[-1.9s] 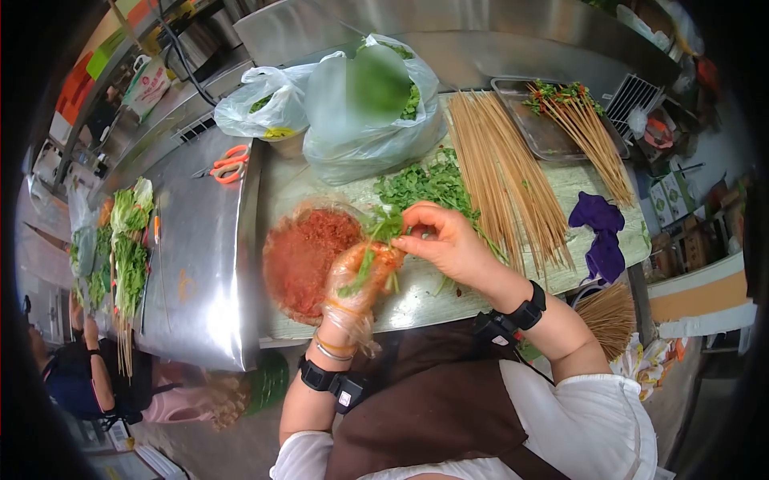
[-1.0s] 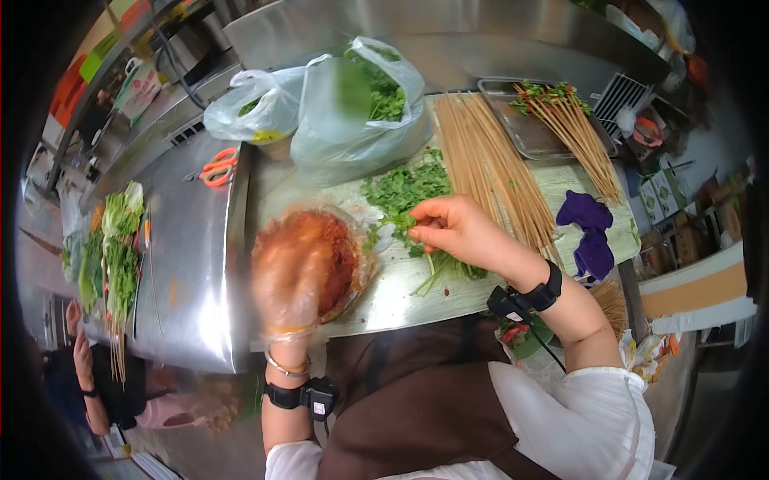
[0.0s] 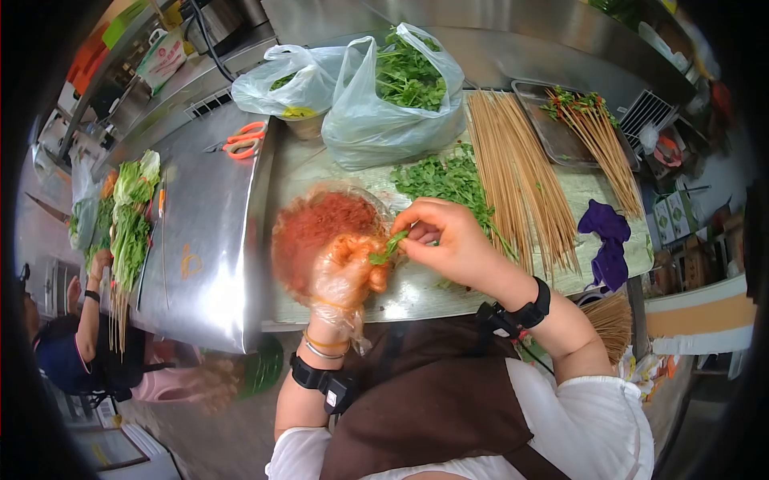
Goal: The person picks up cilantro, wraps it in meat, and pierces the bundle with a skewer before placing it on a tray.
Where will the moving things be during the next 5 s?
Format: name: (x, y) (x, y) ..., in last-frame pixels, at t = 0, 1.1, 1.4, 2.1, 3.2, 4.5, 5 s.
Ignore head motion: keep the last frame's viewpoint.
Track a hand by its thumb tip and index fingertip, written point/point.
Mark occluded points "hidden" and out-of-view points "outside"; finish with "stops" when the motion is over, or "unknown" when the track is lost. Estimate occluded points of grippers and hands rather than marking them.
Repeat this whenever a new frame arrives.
cilantro sprig: (388, 248) (420, 274) (420, 276) (420, 274) (417, 276) (358, 286) (371, 257)
piece of red marinated meat: hidden hidden hidden (301, 239) (292, 241) (353, 261) (368, 266)
left hand: (367, 245)/(372, 244) (328, 273)/(313, 272) (319, 269)/(315, 272) (306, 240)/(308, 233) (284, 242)/(299, 236) (343, 267)/(354, 261) (354, 269)/(358, 256)
right hand: (406, 245)/(400, 233) (433, 271)/(436, 264) (434, 272)/(435, 264) (434, 272)/(436, 265) (429, 272)/(432, 264) (381, 276)/(378, 267) (385, 252)/(384, 242)

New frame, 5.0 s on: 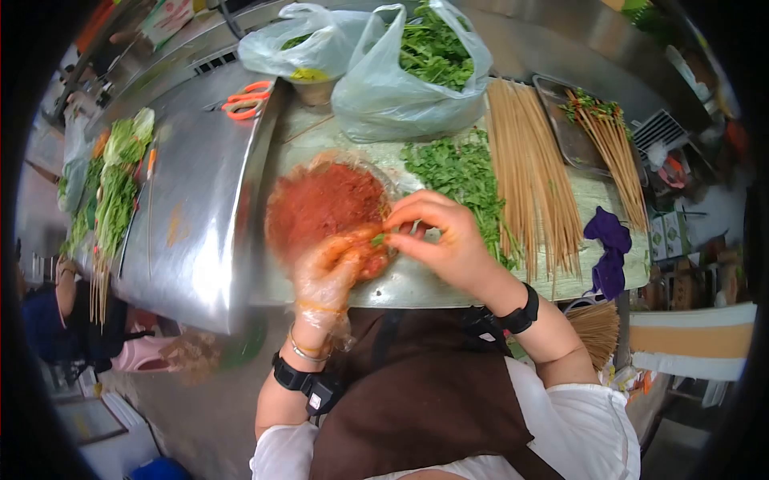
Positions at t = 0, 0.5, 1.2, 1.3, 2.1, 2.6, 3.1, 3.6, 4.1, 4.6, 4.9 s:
cilantro sprig: (380, 240) (359, 225) (333, 204) (343, 199) (366, 216) (382, 226) (375, 227) (350, 213) (339, 204) (352, 203) hidden
piece of red marinated meat: (374, 250) (356, 243) (333, 221) (342, 217) (363, 231) (371, 238) (367, 240) (349, 229) (338, 220) (349, 221) hidden
pair of bamboo skewers: hidden hidden (539, 153) (516, 162) (502, 199) (498, 184) (502, 183) (505, 240) (475, 284) (477, 293) (541, 212)
left hand: (358, 251)/(364, 237) (344, 241)/(342, 230) (325, 232)/(321, 212) (332, 228)/(328, 210) (348, 235)/(349, 217) (362, 240)/(367, 220) (345, 234)/(361, 222) (329, 228)/(338, 210) (322, 221)/(332, 204) (335, 226)/(338, 207) (277, 213)/(263, 189)
right hand: (397, 237)/(397, 226) (526, 169)/(537, 170) (564, 125)/(553, 126) (545, 141)/(532, 138) (473, 187)/(448, 200) (465, 173)/(446, 190) (454, 170)/(436, 191) (449, 222)/(431, 231) (409, 253)/(400, 247) (370, 237)/(363, 224) (548, 210)/(529, 200)

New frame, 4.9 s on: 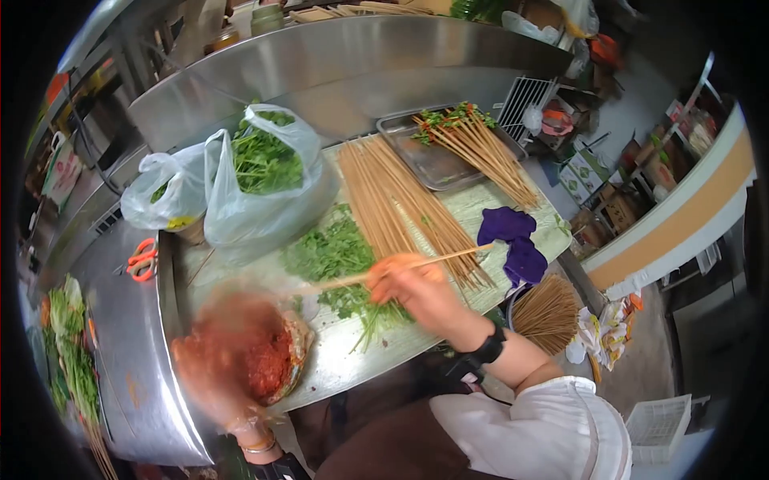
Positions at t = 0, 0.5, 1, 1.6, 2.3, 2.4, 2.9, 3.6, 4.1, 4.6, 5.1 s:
pair of bamboo skewers: (390, 274) (484, 158) hidden hidden hidden hidden hidden hidden hidden hidden hidden
cilantro sprig: hidden hidden (375, 273) (357, 239) (354, 225) (347, 235) (322, 307) (300, 330) (279, 330) (285, 337) (328, 354)
left hand: (196, 360)/(180, 343) (208, 369)/(190, 352) (210, 370)/(196, 352) (212, 369)/(202, 353) (215, 370)/(208, 355) (215, 369)/(207, 355) (226, 361)/(220, 352) (286, 337)/(290, 330) (265, 346)/(263, 336) (286, 350)/(282, 348) (223, 371)/(219, 363)
right hand: (396, 269)/(376, 269) (493, 142)/(484, 144) (388, 265)/(389, 257) (366, 243)/(367, 244) (352, 225)/(345, 227) (353, 230)/(341, 231) (331, 296)/(323, 296) (308, 330)/(300, 322) (301, 328)/(285, 314) (301, 339)/(293, 329) (340, 349)/(337, 346)

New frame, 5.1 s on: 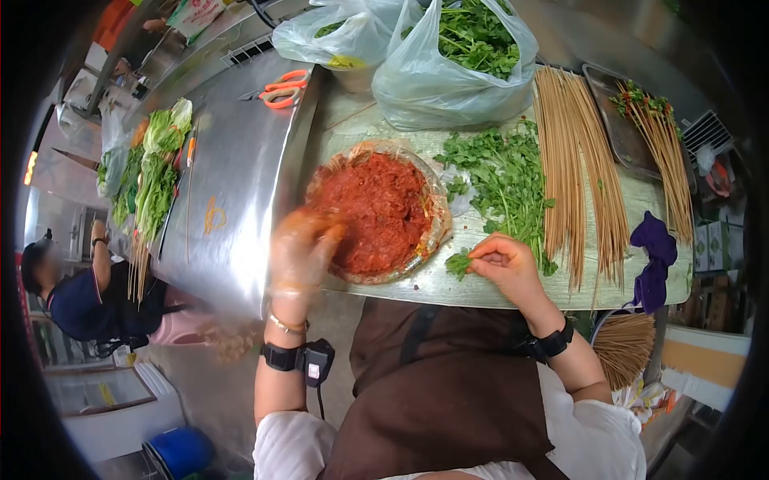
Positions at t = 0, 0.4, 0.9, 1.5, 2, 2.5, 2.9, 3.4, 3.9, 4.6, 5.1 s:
cilantro sprig: (459, 263) (460, 265) (459, 265) (456, 273) (410, 257) (397, 231) (382, 225) (366, 218) (367, 217) (408, 236) (409, 231)
piece of red marinated meat: hidden hidden (352, 209) (340, 200) (406, 246) (397, 242) (381, 235) (361, 227) (371, 232) (401, 243) (406, 239)
pair of bamboo skewers: hidden hidden hidden hidden hidden hidden hidden (621, 156) (542, 211) (564, 197) (577, 194)
left hand: (335, 229)/(335, 219) (365, 212)/(370, 204) (340, 207)/(349, 205) (346, 211)/(351, 196) (390, 242)/(401, 228) (379, 240)/(386, 221) (366, 231)/(371, 216) (347, 232)/(347, 216) (351, 233)/(353, 215) (390, 247)/(393, 220) (385, 234)/(398, 220)
right hand: (474, 264)/(473, 259) (474, 265)/(473, 260) (472, 264)/(472, 258) (472, 269)/(474, 262) (430, 248)/(430, 239) (536, 173)/(534, 165) (577, 168)/(585, 177) (622, 136)/(620, 137) (496, 228)/(489, 217) (536, 182)/(507, 196) (525, 179)/(498, 199)

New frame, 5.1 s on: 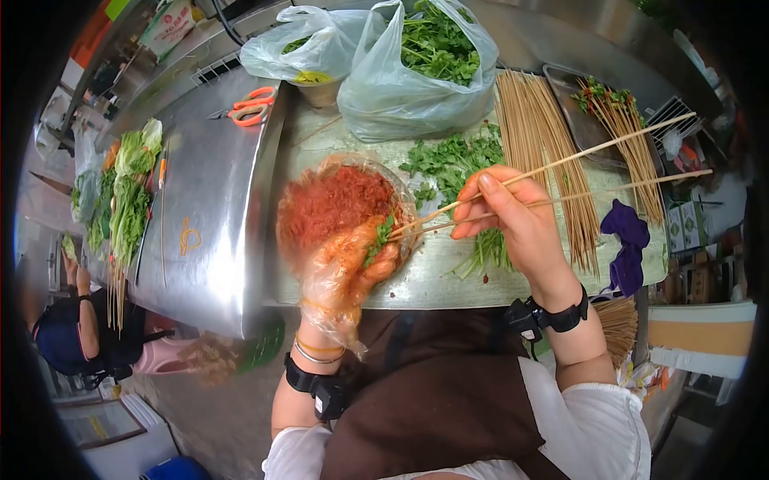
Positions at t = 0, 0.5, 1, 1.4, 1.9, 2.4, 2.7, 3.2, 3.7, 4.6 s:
cilantro sprig: (381, 238) (350, 216) (340, 212) (340, 210) (340, 213) (339, 211) (350, 216) (544, 73) (591, 98) hidden
piece of red marinated meat: (379, 246) (350, 228) (341, 225) (341, 221) (340, 223) (342, 222) (352, 227) (544, 81) (594, 102) hidden
pair of bamboo skewers: (541, 186) (539, 259) (503, 299) (504, 301) (469, 313) (448, 308) (471, 284) (608, 181) (628, 156) hidden
left hand: (358, 242)/(370, 228) (327, 234)/(340, 208) (324, 230)/(330, 204) (324, 226)/(330, 206) (325, 230)/(332, 215) (326, 229)/(329, 213) (349, 228)/(349, 212) (275, 231)/(269, 202) (299, 224)/(297, 200) (305, 236)/(298, 217)
right hand: (490, 177)/(465, 198) (483, 245)/(462, 247) (444, 271)/(435, 261) (430, 263)/(422, 258) (398, 265)/(386, 263) (379, 269)/(371, 266) (373, 239)/(368, 237) (621, 185)/(609, 168) (639, 136)/(630, 130) (488, 178)/(484, 177)

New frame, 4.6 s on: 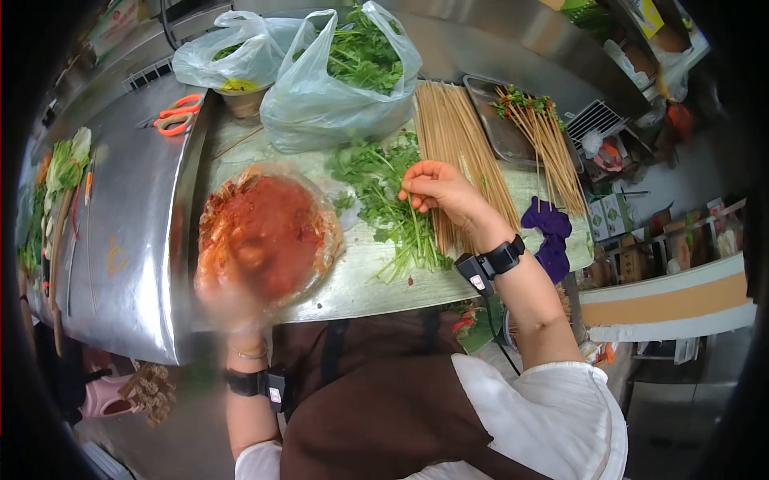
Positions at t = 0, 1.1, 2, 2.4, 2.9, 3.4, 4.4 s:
cilantro sprig: (396, 182) (358, 240) (332, 238) (335, 255) (353, 275) (352, 275) hidden
left hand: (229, 249)/(221, 229) (364, 252)/(363, 247) (308, 240)/(310, 233) (326, 262)/(327, 263) (215, 253)/(217, 247) (285, 257)/(282, 251) (254, 228)/(252, 233)
right hand: (408, 182)/(403, 181) (376, 230)/(370, 222) (344, 242)/(340, 218) (347, 256)/(342, 242) (371, 273)/(371, 267) (371, 274)/(371, 269) unknown

